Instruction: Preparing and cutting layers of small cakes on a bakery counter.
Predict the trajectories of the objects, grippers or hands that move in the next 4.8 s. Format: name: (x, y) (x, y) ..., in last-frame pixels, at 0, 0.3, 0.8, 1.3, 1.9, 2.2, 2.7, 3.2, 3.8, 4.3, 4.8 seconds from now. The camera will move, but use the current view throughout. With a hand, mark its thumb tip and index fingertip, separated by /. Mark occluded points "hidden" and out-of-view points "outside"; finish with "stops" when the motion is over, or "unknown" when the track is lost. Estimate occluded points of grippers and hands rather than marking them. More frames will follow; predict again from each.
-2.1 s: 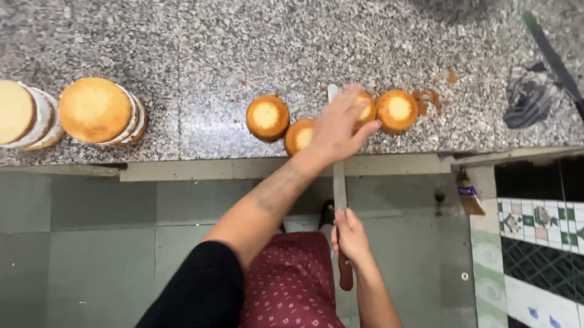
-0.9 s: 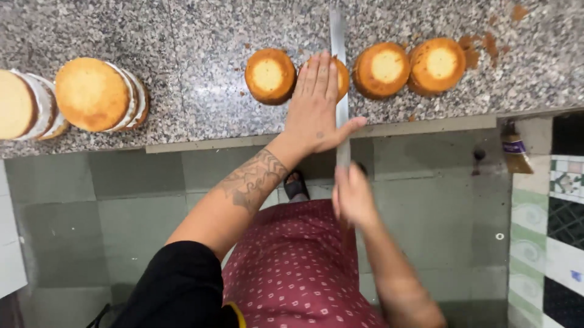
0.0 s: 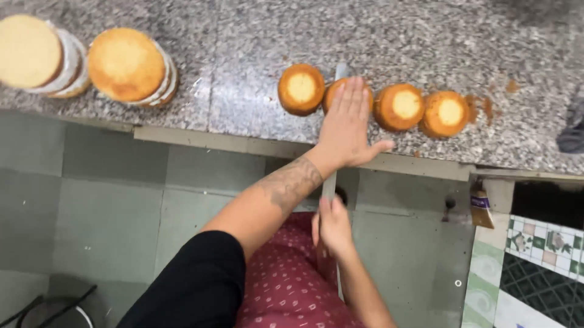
long serrated knife with wooden handle: (330, 180) (319, 136) (326, 127) (323, 126) (317, 166) (308, 114) (310, 139) (304, 164) (475, 84) (495, 63) (495, 63)
small domed cake top layer: (301, 88) (301, 88) (301, 88) (301, 88) (301, 88) (301, 88) (301, 88) (301, 88) (296, 84) (299, 52) (310, 11)
small domed cake top layer: (348, 98) (348, 98) (348, 98) (348, 98) (348, 98) (348, 98) (348, 98) (348, 98) (348, 98) (355, 89) (356, 26)
left hand: (393, 139)/(364, 82) (395, 118)/(367, 76) (308, 85)/(299, 51) (328, 116)/(298, 63) (332, 108)/(301, 57) (334, 109)/(304, 57) (347, 106)/(308, 63) (336, 95)/(311, 71) (307, 106)/(297, 60) (312, 71)/(289, 18) (322, 39)/outside
right hand: (325, 184)/(317, 185) (318, 178)/(312, 189) (324, 157)/(319, 171) (320, 156)/(315, 170) (314, 185)/(309, 190) (306, 143)/(302, 154) (314, 158)/(314, 171) (320, 187)/(323, 198) (495, 119)/(500, 113) (348, 107)/(359, 53) (348, 55)/outside

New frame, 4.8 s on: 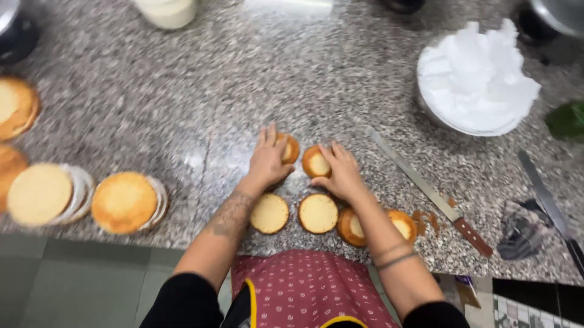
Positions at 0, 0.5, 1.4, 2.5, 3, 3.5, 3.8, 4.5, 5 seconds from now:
long serrated knife with wooden handle: (431, 193) (431, 193) (431, 193) (435, 243) (420, 268) (410, 273) (409, 303) (407, 314) (400, 315)
small domed cake top layer: (356, 227) (358, 228) (363, 157) stops
small domed cake top layer: (400, 227) (390, 231) (396, 158) stops
left hand: (292, 168)/(285, 134) (353, 249)/(366, 205) (325, 181)/(297, 142) (286, 220)/(277, 189) (406, 266)/(402, 228) (414, 266)/(398, 217) stops
right hand: (314, 183)/(326, 144) (381, 253)/(388, 207) (413, 187)/(432, 166) (432, 271)/(428, 276) (409, 290)/(403, 295) (402, 292)/(397, 300) (405, 324)/outside outside (394, 324)/outside

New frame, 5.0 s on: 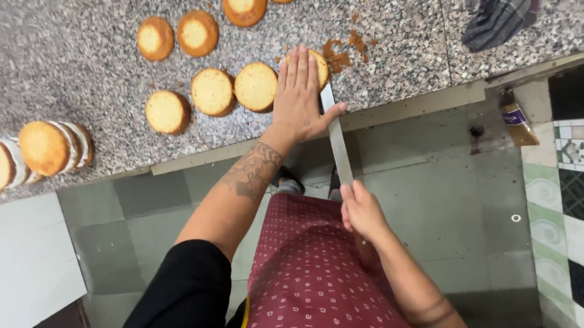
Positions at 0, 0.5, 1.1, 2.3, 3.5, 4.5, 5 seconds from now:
long serrated knife with wooden handle: (344, 169) (336, 150) (320, 127) (315, 128) (297, 159) (289, 170) (284, 150)
left hand: (344, 105)/(307, 55) (346, 104)/(310, 53) (345, 100)/(306, 56) (285, 105)/(255, 68) (297, 115)/(259, 70) (295, 115)/(263, 71) (299, 116)/(265, 71)
right hand: (343, 180)/(343, 191) (335, 162)/(334, 174) (322, 145)/(324, 156) (321, 143)/(323, 156) (298, 174)/(297, 181) (288, 176)/(289, 184) (284, 160)/(287, 172)

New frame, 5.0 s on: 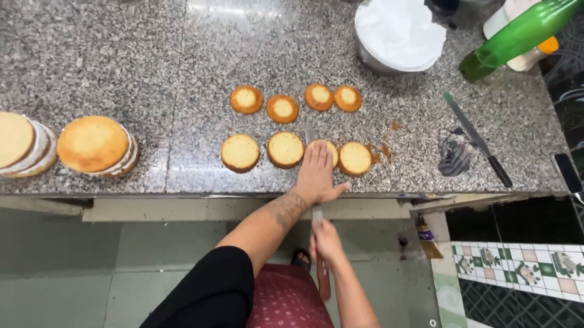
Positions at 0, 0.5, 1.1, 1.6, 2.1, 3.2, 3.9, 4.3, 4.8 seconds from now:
long serrated knife with wooden handle: (318, 212) (310, 199) (312, 200) (304, 204) (290, 186) (268, 240) (262, 187) (255, 185) (244, 184)
left hand: (349, 187)/(328, 150) (347, 179)/(329, 151) (301, 180)/(289, 145) (308, 187)/(290, 146) (308, 188)/(291, 146) (309, 189)/(293, 147) (265, 186)/(248, 144) stops
right hand: (315, 221)/(312, 232) (309, 212)/(306, 222) (310, 211)/(306, 222) (301, 218)/(299, 229) (283, 211)/(280, 217) (268, 243)/(264, 253) (261, 210)/(257, 220) (250, 210)/(247, 220) (242, 206)/(240, 217)

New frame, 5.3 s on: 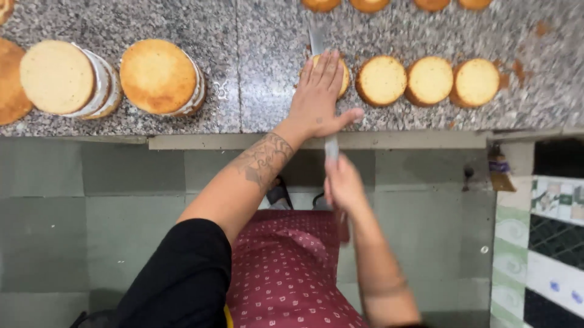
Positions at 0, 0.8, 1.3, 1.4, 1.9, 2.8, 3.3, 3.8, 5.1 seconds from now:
long serrated knife with wooden handle: (330, 141) (321, 133) (355, 149) (396, 144) (536, 64) (554, 70) stops
small round cake base: (327, 77) (327, 77) (327, 77) (327, 77) (322, 84) (313, 68) (330, 13) (329, 27) (319, 18)
small round cake base: (381, 80) (381, 80) (381, 80) (381, 80) (381, 80) (381, 80) (381, 80) (381, 80) (385, 98)
small round cake base: (430, 80) (430, 80) (430, 80) (430, 80) (430, 80) (430, 80) (430, 80) (430, 80) (424, 101)
small round cake base: (475, 82) (475, 82) (475, 82) (475, 82) (475, 82) (495, 51) (482, 13) (470, 40) (481, 20)
left hand: (361, 117)/(338, 64) (368, 121)/(338, 68) (287, 92)/(283, 72) (265, 108)/(261, 93) (311, 89)/(300, 77) (326, 71)/(313, 55) (331, 27)/(335, 10) (345, 50)/outside (382, 107)/(371, 84)
right hand: (330, 166)/(329, 173) (324, 163)/(324, 175) (361, 183)/(362, 192) (397, 176)/(400, 175) (532, 96)/(546, 79) (499, 67)/(505, 47) (482, 30)/(492, 7) (445, 67)/(486, 12) (426, 108)/(429, 86)

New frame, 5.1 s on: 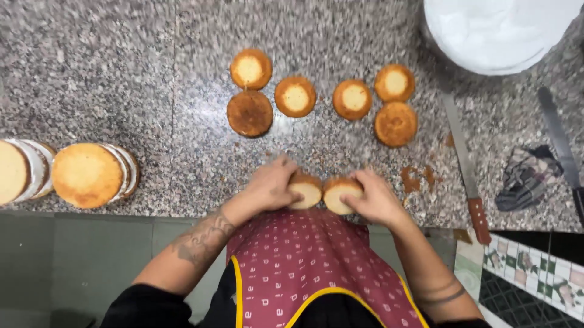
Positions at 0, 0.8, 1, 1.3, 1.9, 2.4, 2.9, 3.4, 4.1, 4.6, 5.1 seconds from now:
long serrated knife with wooden handle: (466, 169) (466, 169) (466, 169) (466, 169) (466, 169) (466, 169) (474, 171) (451, 232) (479, 166) stops
palette knife with black handle: (564, 155) (564, 155) (564, 155) (564, 155) (564, 155) (564, 155) (564, 155) (564, 155) (552, 131) (416, 166) (229, 189)
small round cake base: (304, 191) (301, 115) (300, 118) (301, 117) (301, 117) stops
small round cake base: (342, 195) (354, 114) stops
left hand: (301, 199)/(294, 175) (293, 138)/(297, 124) (302, 145)/(299, 95) (300, 143)/(293, 90) (289, 139)/(282, 92) (242, 163)/(220, 136) (327, 188)/(323, 156) (345, 223)/(342, 201) (304, 262)/(290, 252) (257, 241)/(250, 231) (188, 234)/(191, 223)
right hand: (345, 200)/(352, 177) (349, 143)/(353, 126) (338, 140)/(361, 98) (336, 144)/(348, 94) (312, 143)/(324, 102) (367, 182)/(399, 158) (477, 199)/(487, 185) (470, 255)/(473, 240) (547, 167)/(565, 162) (409, 200)/(403, 201) (238, 236)/(242, 213)

